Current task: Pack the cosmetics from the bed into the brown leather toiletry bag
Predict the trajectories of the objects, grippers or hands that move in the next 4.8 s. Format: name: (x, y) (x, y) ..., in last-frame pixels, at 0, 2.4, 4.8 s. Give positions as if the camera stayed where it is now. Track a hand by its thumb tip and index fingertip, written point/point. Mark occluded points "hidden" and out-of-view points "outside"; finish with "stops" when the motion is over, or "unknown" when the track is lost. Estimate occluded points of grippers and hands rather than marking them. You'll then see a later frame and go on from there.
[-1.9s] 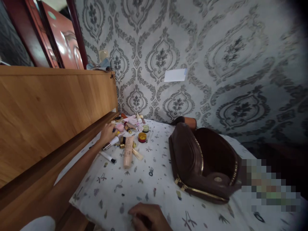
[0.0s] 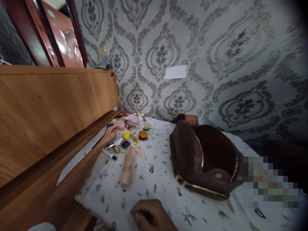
left hand: (118, 132)/(121, 130) (147, 128)/(147, 124) unknown

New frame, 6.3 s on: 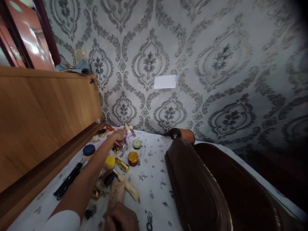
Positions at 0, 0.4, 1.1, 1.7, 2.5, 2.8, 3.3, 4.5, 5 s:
round pink powder compact: hidden (120, 128) (125, 162) (126, 177) (138, 190) (142, 190) (143, 192) (137, 200) (142, 210)
large beige cosmetic tube: (116, 196) (116, 196) (116, 196) (116, 196) outside (107, 213) (89, 230) stops
left hand: (127, 135)/(126, 131) (124, 131)/(121, 126) (117, 155)/(127, 157) (119, 173)/(126, 162) outside/(118, 201) (101, 218)/(112, 196) (147, 217)/(138, 173) (138, 213)/(132, 183) (142, 220)/(139, 186)
right hand: (109, 217)/(101, 223) (110, 210)/(106, 216) (126, 184)/(124, 187) (134, 202)/(129, 198) (147, 183)/(135, 186) (155, 181)/(137, 191) (152, 180)/(136, 185) (148, 187)/(130, 193) (152, 213)/(140, 205)

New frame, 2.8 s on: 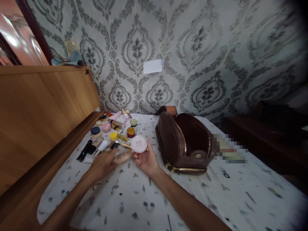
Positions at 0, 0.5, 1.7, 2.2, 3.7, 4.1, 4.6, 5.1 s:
round pink powder compact: (139, 144) (139, 145) (136, 150) (139, 152) (137, 153) (137, 154) stops
large beige cosmetic tube: (118, 161) (109, 164) stops
left hand: (114, 163)/(119, 152) (142, 156)/(135, 135) (137, 157)/(132, 141) (140, 160)/(136, 140) (138, 159)/(134, 141) stops
right hand: (147, 139)/(135, 145) (145, 139)/(135, 142) (142, 143)/(131, 146) (144, 150)/(138, 150) (144, 153)/(143, 146) (144, 153)/(138, 149) (142, 155)/(139, 152) (142, 154)/(140, 149)

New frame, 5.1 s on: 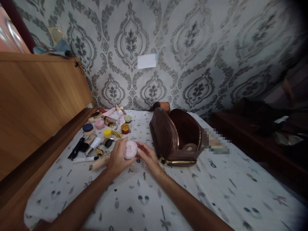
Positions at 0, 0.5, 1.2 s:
round pink powder compact: (130, 150) (133, 150) (197, 117)
left hand: (134, 155)/(128, 138) (136, 156)/(127, 137) (177, 140)/(183, 127)
right hand: (137, 149)/(135, 144) (139, 149)/(140, 140) (211, 118)/(205, 117)

